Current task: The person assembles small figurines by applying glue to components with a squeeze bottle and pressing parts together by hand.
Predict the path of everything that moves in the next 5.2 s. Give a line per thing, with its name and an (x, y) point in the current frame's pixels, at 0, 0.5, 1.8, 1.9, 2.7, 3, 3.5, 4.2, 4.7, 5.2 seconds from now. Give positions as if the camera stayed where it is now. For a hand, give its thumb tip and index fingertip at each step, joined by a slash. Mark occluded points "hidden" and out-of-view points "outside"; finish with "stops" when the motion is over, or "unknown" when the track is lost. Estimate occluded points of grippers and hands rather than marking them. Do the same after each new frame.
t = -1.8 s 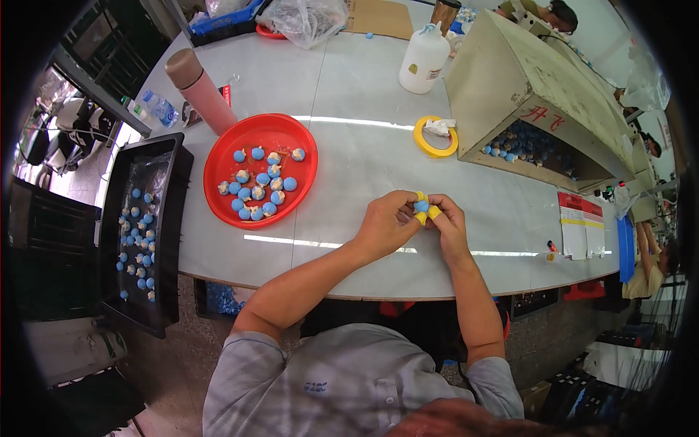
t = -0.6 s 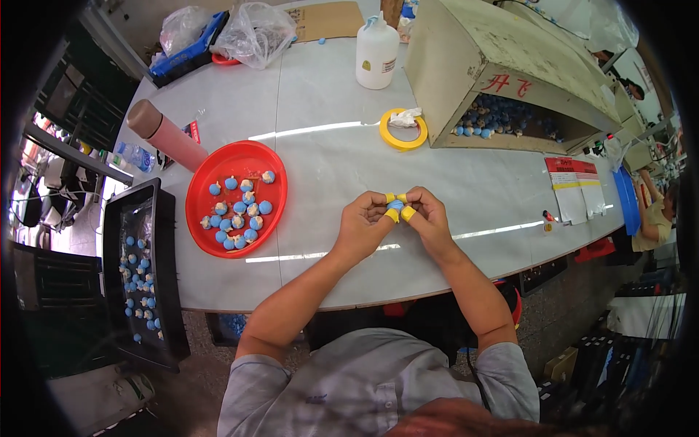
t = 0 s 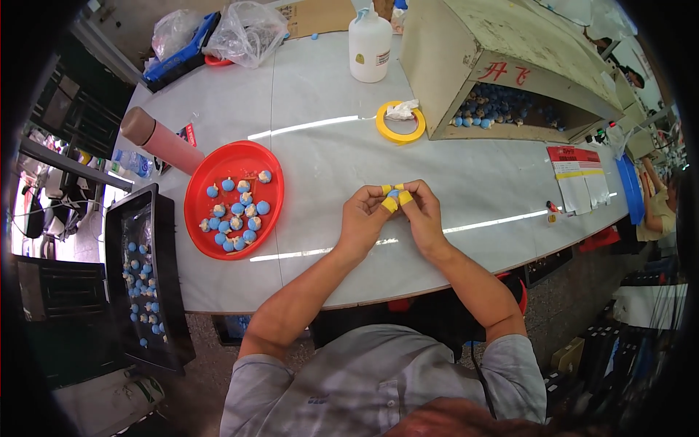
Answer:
small blue and cream figurine head: (394, 194) (395, 197) (397, 196) (396, 196) (395, 205) stops
left hand: (393, 197)/(391, 192) (394, 201)/(390, 199) (389, 195)/(391, 190) (389, 196)/(391, 190) (388, 204)/(392, 203) stops
right hand: (402, 192)/(400, 193) (402, 193)/(400, 198) (405, 193)/(402, 190) (404, 194)/(401, 190) (403, 204)/(401, 201) (404, 208)/(402, 205) stops

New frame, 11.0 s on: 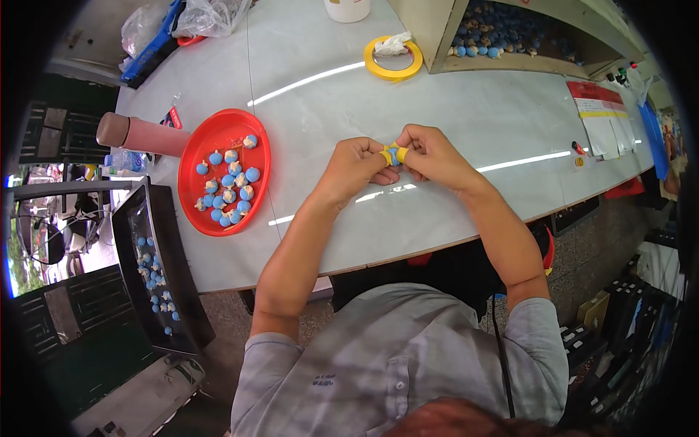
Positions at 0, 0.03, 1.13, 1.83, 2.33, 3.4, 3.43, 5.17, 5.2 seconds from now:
left hand: (387, 154)/(391, 155) (387, 153)/(391, 155) (387, 156)/(388, 154) (387, 155)/(389, 153) (387, 155)/(389, 151) (386, 138)/(394, 138) (386, 137)/(394, 138) (390, 150)/(394, 145) (390, 151)/(393, 145)
right hand: (405, 155)/(400, 152) (405, 155)/(400, 152) (405, 157)/(399, 151) (405, 157)/(399, 151) (404, 156)/(398, 150) (403, 150)/(406, 140) stops

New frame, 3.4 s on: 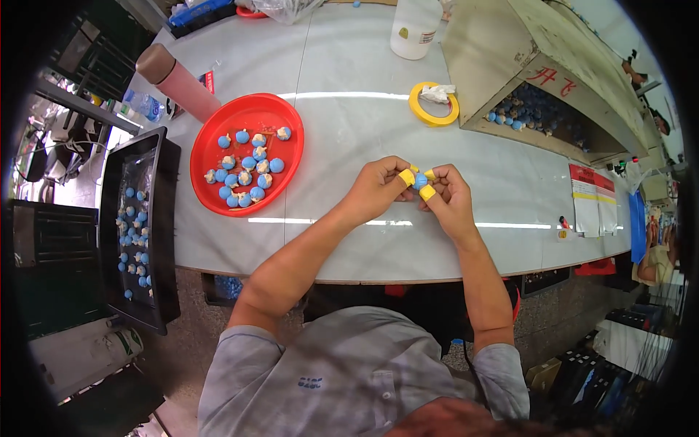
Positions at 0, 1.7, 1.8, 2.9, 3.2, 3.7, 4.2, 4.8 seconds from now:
left hand: (411, 171)/(416, 174) (411, 183)/(414, 179) (410, 184)/(413, 180) (409, 189)/(408, 184) (410, 183)/(409, 180) (407, 185)/(407, 180) (403, 192)/(404, 186) (404, 192)/(405, 186)

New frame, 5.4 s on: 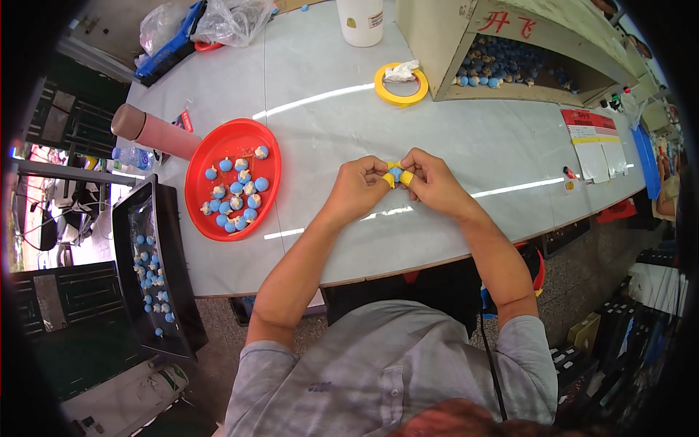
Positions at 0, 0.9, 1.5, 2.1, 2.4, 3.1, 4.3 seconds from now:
left hand: (391, 178)/(392, 173) (390, 178)/(390, 170) (390, 176)/(390, 170) (388, 175)/(390, 167) (387, 173)/(388, 167) (387, 170)/(389, 165) (395, 159)/(401, 172)

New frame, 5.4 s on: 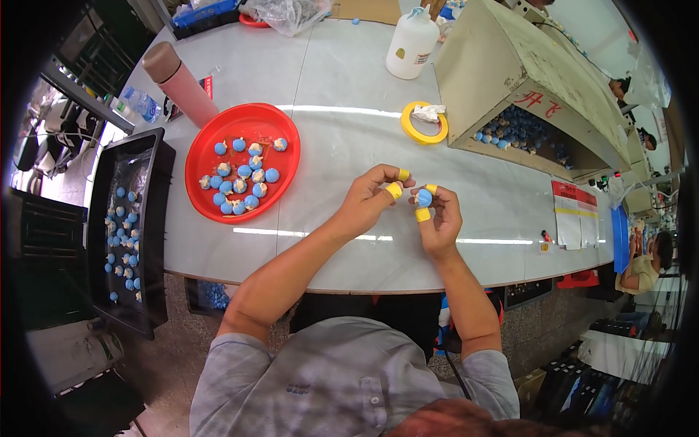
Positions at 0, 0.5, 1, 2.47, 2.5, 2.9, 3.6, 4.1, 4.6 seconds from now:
small blue and cream figurine head: (424, 198) (416, 199) (410, 195) (407, 197) (407, 197) (406, 201) (368, 163) (300, 146) (300, 146)
left hand: (399, 180)/(407, 182) (409, 190)/(410, 183) (403, 190)/(402, 189) (396, 197)/(394, 192) (397, 197)/(394, 192) (394, 202)/(394, 197) (363, 165)/(353, 145) (320, 173)/(312, 153) (385, 199)/(379, 184)
right hand: (416, 208)/(430, 188) (422, 205)/(415, 186) (417, 196)/(413, 188) (411, 198)/(408, 192) (411, 198)/(408, 192) (407, 203)/(409, 199) (429, 182)/(426, 171) (488, 169)/(497, 159) (486, 153)/(495, 145)

